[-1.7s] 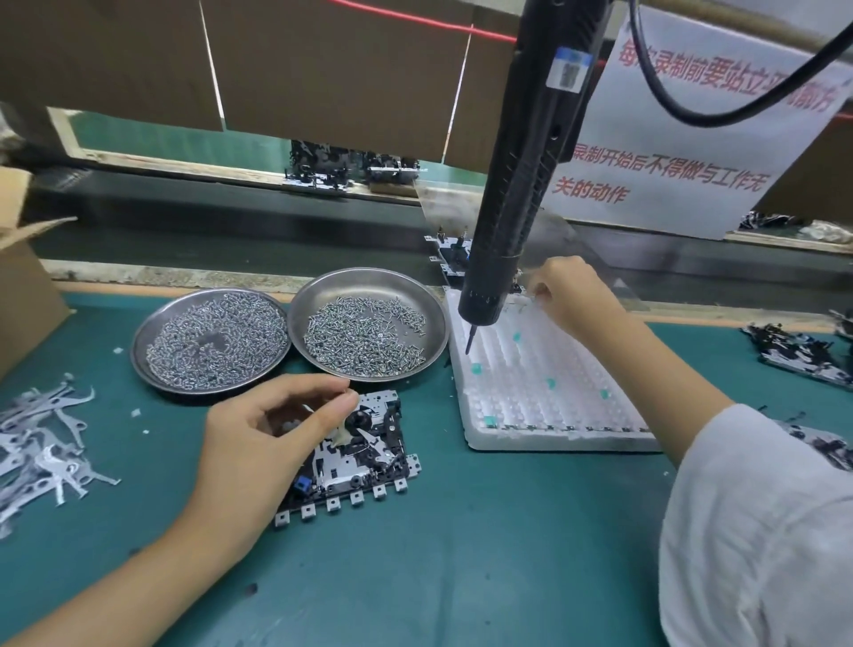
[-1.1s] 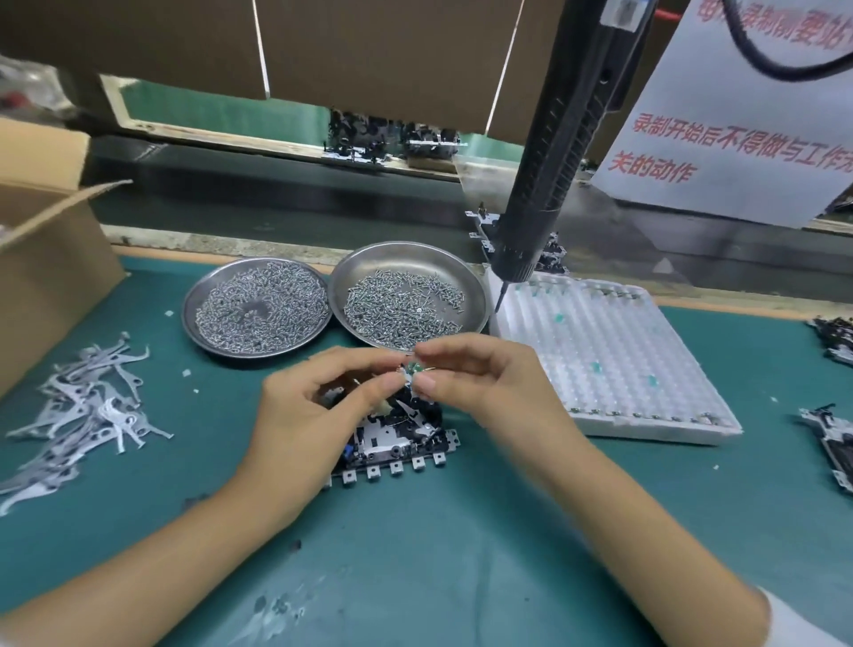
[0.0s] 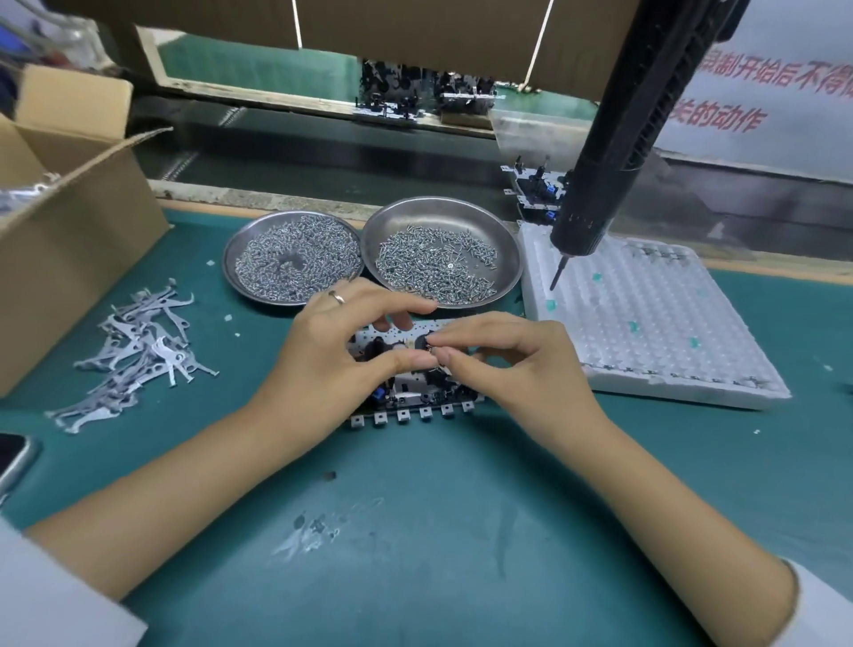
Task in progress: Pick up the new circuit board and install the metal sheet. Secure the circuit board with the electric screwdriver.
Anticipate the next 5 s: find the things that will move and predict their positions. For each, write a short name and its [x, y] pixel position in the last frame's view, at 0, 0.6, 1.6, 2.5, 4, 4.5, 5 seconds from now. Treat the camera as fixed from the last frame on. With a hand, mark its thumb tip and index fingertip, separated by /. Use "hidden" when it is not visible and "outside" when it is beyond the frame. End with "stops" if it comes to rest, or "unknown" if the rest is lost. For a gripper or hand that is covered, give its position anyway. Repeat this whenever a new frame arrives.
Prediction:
black electric screwdriver: [626, 120] [626, 120] [626, 120] [524, 157] [492, 177] [522, 168] [531, 177]
small green and silver component: [433, 354] [400, 393] [414, 392] [406, 397] [406, 397] [409, 396] [412, 393]
left hand: [440, 359]/[434, 302] [369, 317]/[387, 316] [412, 414]/[421, 380] [418, 410]/[421, 379] [409, 405]/[412, 386] [409, 409]/[418, 378] [412, 408]/[420, 381]
right hand: [433, 358]/[426, 337] [408, 403]/[399, 392] [452, 359]/[436, 348] [432, 212]/[470, 210] [396, 223]/[421, 209] [429, 208]/[462, 205] [429, 219]/[476, 216]

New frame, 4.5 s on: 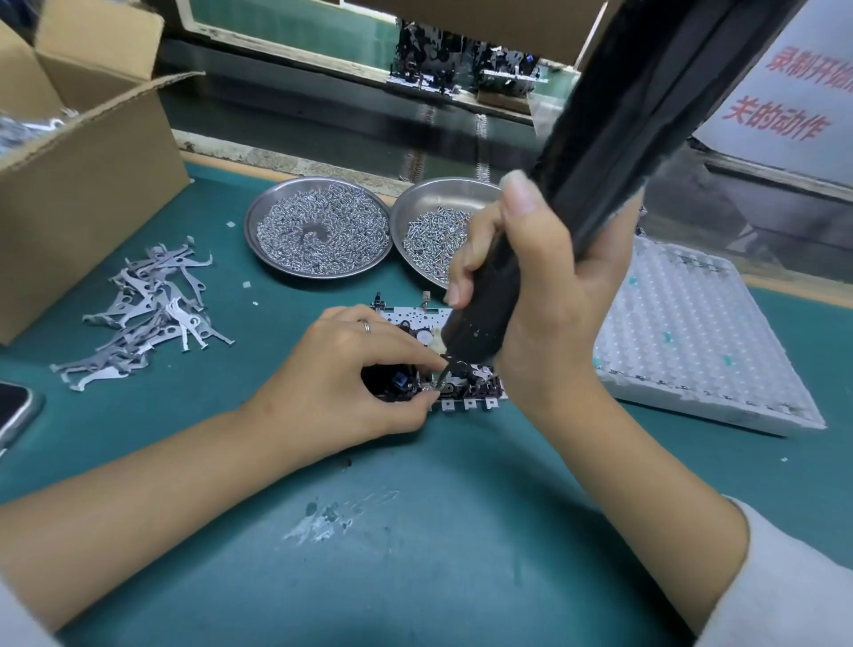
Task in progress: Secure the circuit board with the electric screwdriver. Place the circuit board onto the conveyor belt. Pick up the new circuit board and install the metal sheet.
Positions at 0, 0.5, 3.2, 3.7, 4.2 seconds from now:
black and silver circuit board: [432, 360] [440, 359] outside stops
black and silver circuit board: hidden hidden hidden [610, 129] [467, 330]
black electric screwdriver: [606, 147] [607, 159] [821, 8] stops
right hand: [503, 180]/[533, 182] [492, 194]/[543, 197] [501, 338]/[501, 344] [529, 327]/[513, 322] [560, 327]/[540, 283]

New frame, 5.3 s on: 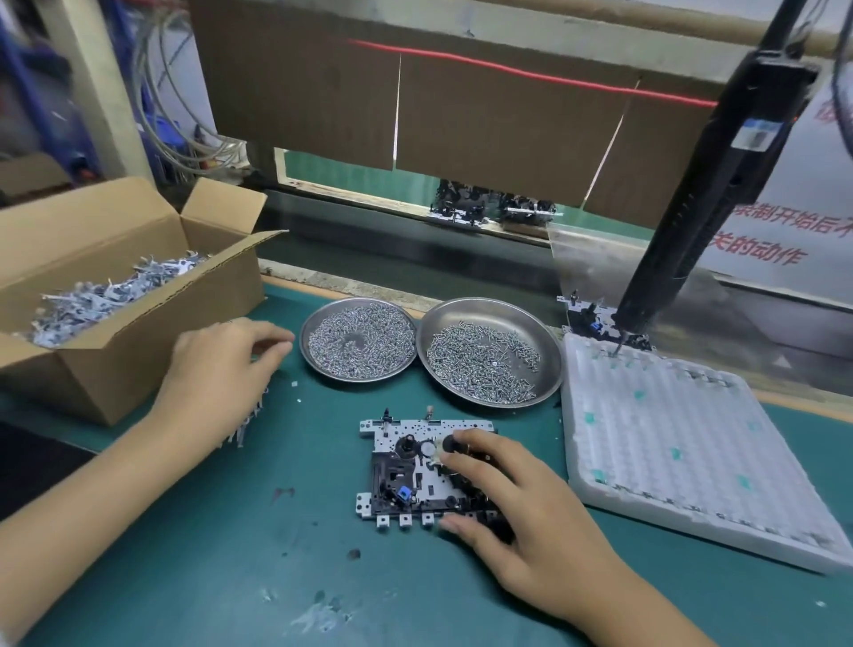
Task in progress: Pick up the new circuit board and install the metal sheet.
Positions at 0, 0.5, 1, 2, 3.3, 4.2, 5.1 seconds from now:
thin silver metal lever: hidden [452, 465] [439, 466] [440, 486] [470, 476] stops
left hand: [285, 334]/[293, 330] [444, 471]/[461, 456] [434, 477]/[439, 453] [434, 494]/[439, 475] [373, 359]/[376, 348] [432, 378]/[432, 369] [458, 395]/[460, 377]
right hand: [442, 511]/[438, 454] [464, 452]/[442, 441] [453, 465]/[441, 449] [450, 492]/[451, 490] [472, 463]/[463, 474] [492, 386]/[498, 368] [503, 358]/[501, 359]

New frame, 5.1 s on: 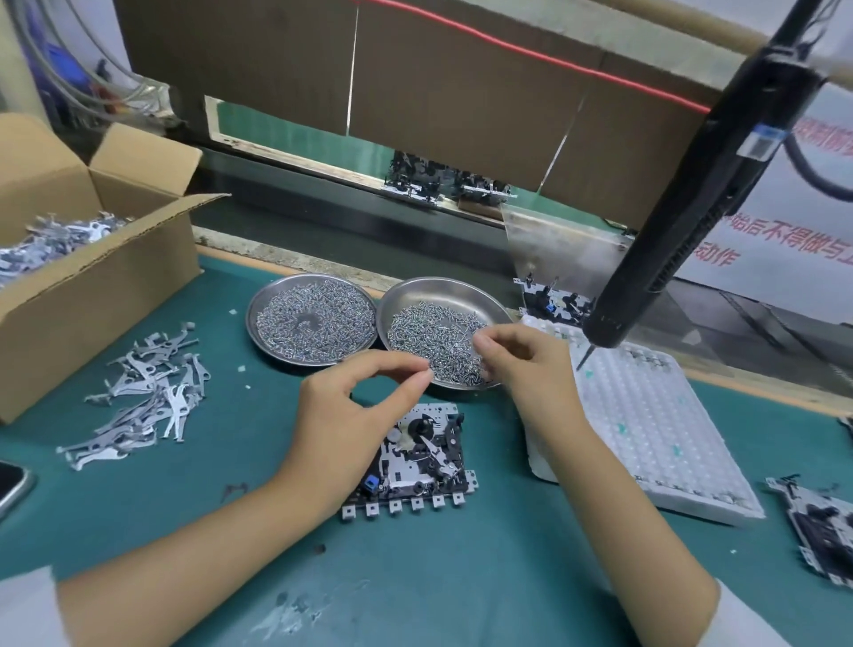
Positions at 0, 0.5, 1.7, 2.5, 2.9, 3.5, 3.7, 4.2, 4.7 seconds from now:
small green and silver component: hidden hidden hidden hidden hidden [591, 414] [518, 407] [471, 403] [460, 413]
left hand: [429, 379]/[433, 361] [449, 392]/[443, 363] [421, 372]/[427, 356] [424, 357]/[424, 323] [436, 370]/[437, 335] [453, 400]/[461, 368] [456, 405]/[464, 371] [467, 417]/[472, 392] [472, 428]/[466, 383]
right hand: [470, 340]/[469, 341] [455, 379]/[445, 371] [475, 377]/[459, 365] [591, 345]/[581, 356] [583, 326]/[579, 333] [585, 436]/[589, 411] [520, 434]/[513, 395] [478, 414]/[470, 381] [469, 427]/[458, 403]

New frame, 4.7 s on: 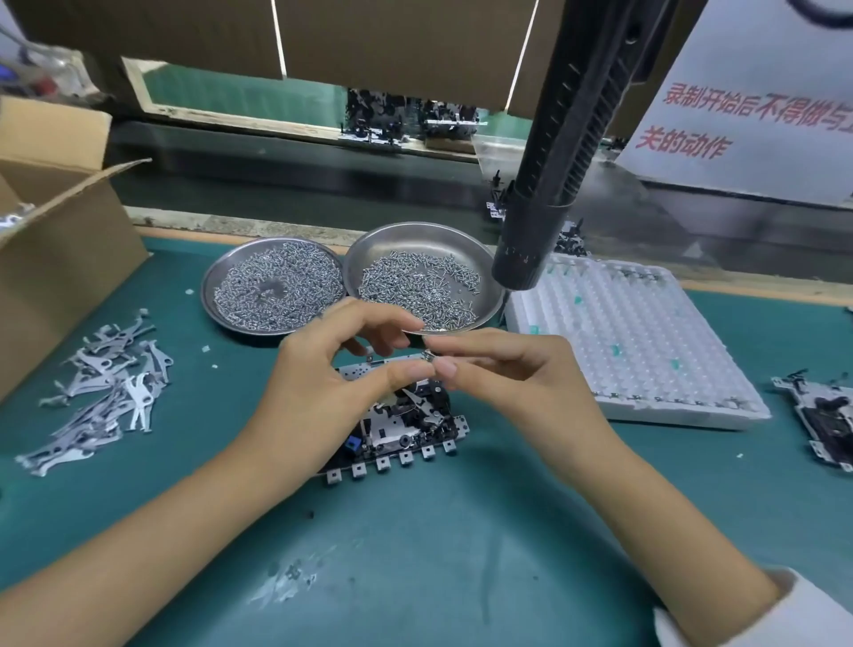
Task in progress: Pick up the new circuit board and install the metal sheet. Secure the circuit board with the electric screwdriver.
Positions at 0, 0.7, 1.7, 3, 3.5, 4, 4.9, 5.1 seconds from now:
black and silver circuit board: [395, 420] [395, 420] [373, 421] [381, 413] [363, 419] stops
black electric screwdriver: [576, 127] [576, 127] [576, 127] [551, 116] [501, 186] [509, 191] [525, 188] [543, 171]
small green and silver component: [429, 356] [400, 403] [374, 445] [398, 432] [384, 437] stops
left hand: [440, 369]/[429, 322] [411, 415]/[411, 373] [385, 457]/[392, 403] [398, 453]/[406, 419] [392, 456]/[394, 426] [390, 456]/[392, 428] [390, 459]/[398, 428] [390, 456]/[399, 422]
right hand: [440, 370]/[426, 346] [410, 410]/[394, 385] [396, 443]/[378, 434] [449, 157]/[492, 138] [386, 252]/[430, 242] [383, 253]/[427, 243] [393, 251]/[439, 242] [413, 243]/[454, 236]

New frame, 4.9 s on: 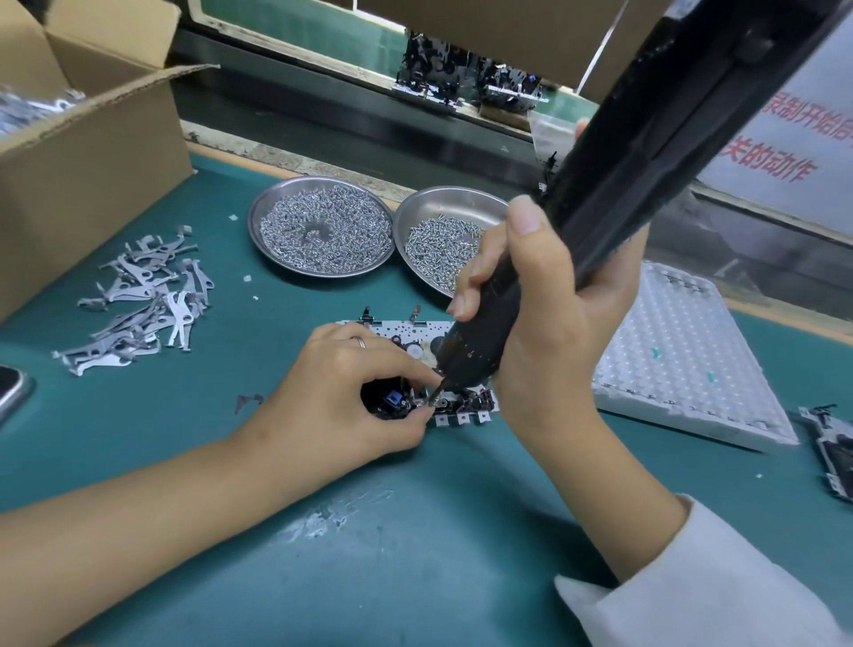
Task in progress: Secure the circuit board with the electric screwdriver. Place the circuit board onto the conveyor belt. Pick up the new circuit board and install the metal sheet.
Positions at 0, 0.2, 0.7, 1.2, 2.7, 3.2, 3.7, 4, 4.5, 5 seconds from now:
black and silver circuit board: [426, 374] [426, 372] [435, 379] [471, 423] outside outside outside outside hidden hidden
black and silver circuit board: hidden hidden hidden [585, 227] [585, 227] [578, 179] [570, 126] [440, 245] [398, 380] [388, 375]
black electric screwdriver: [620, 167] [638, 153] [641, 124] [676, 91] stops
left hand: [432, 417]/[446, 388] [433, 415]/[444, 383] [435, 366]/[426, 342] [394, 324]/[415, 320] [495, 179]/[512, 173] unknown
right hand: [508, 199]/[553, 200] [523, 196]/[560, 198] [521, 300]/[572, 231] [355, 450]/[372, 372] [500, 344]/[511, 360] [478, 356]/[489, 303] [509, 333]/[528, 271] [579, 314]/[620, 249] [430, 434]/[413, 382] [425, 423]/[409, 375]

